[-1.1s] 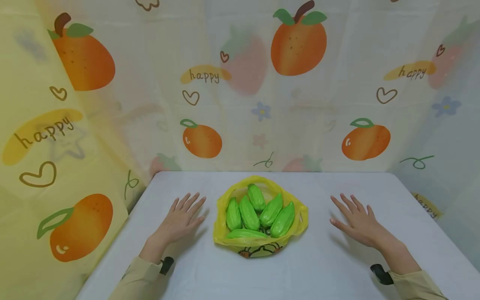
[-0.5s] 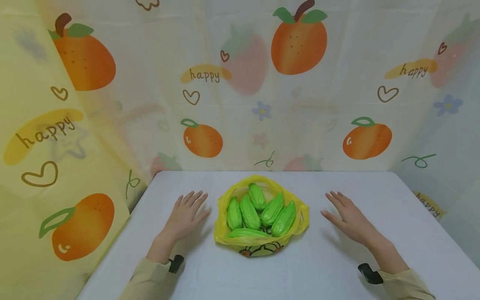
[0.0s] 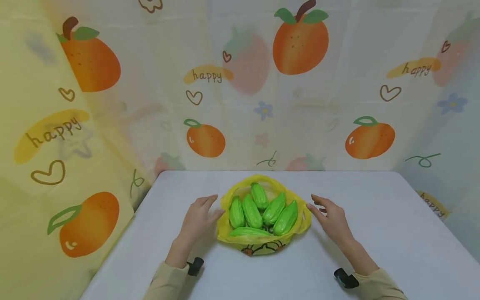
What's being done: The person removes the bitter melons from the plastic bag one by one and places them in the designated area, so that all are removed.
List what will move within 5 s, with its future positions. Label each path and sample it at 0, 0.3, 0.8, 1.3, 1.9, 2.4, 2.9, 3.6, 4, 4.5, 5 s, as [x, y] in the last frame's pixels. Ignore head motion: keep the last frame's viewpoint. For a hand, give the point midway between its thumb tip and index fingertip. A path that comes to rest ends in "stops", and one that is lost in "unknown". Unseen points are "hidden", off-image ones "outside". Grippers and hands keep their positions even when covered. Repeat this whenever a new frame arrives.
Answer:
right hand: [305, 201] [296, 202] [291, 206] [290, 209] [286, 211] [284, 212] [284, 212] [282, 211] [282, 209] [285, 208] [288, 203]

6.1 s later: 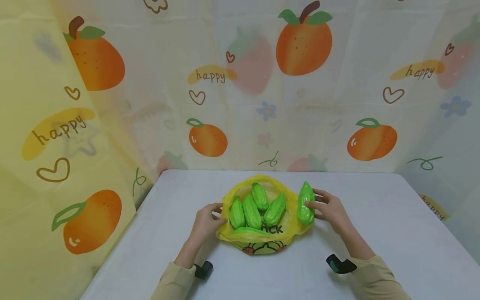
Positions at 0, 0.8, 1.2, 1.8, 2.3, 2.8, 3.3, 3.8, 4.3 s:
green bitter melon: [306, 204] [317, 202] [323, 203] [329, 203] stops
right hand: [303, 195] [314, 193] [319, 194] [325, 193] [327, 194] stops

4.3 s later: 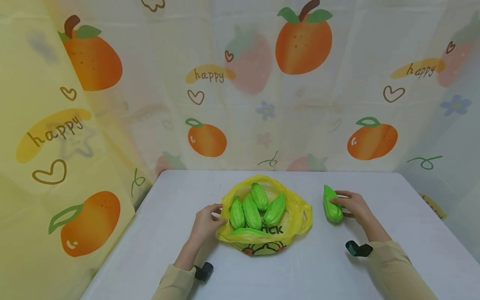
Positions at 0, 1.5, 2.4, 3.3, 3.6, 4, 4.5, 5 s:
right hand: [328, 196] [334, 193] [336, 185] [314, 184] [307, 185] [298, 187] [289, 191] [285, 197]

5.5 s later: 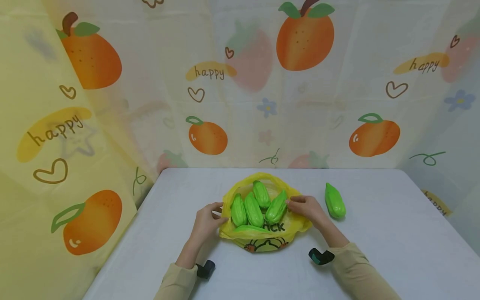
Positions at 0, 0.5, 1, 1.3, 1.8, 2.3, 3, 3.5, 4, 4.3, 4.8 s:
green bitter melon: [277, 208] [277, 208] [276, 207] [276, 207] [277, 206] [277, 207] [277, 208] [279, 207] [281, 206] [282, 204] [289, 199]
right hand: [285, 200] [280, 203] [277, 204] [276, 204] [275, 203] [275, 203] [274, 203] [276, 202] [277, 201] [280, 199] [286, 195]

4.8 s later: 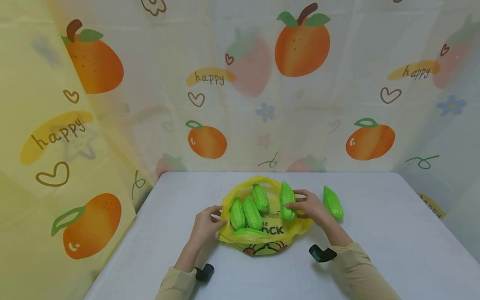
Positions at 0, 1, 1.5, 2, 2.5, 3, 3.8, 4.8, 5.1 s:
green bitter melon: [288, 202] [302, 198] [309, 197] [320, 195] [330, 195] [338, 195] [350, 197] [354, 202] [355, 204]
right hand: [285, 198] [298, 193] [306, 193] [316, 191] [326, 190] [335, 190] [348, 193] [353, 197] [354, 198]

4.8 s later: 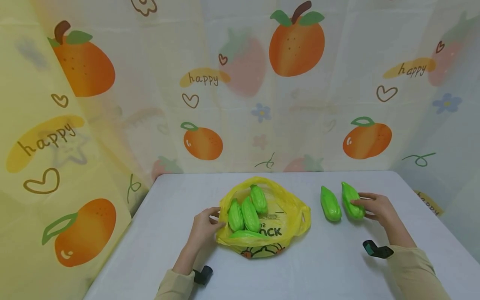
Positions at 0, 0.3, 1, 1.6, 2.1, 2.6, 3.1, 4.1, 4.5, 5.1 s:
right hand: [351, 197] [351, 198] [350, 198] [353, 198] [357, 197] [356, 189] [341, 181] [297, 190] [283, 199] [265, 212]

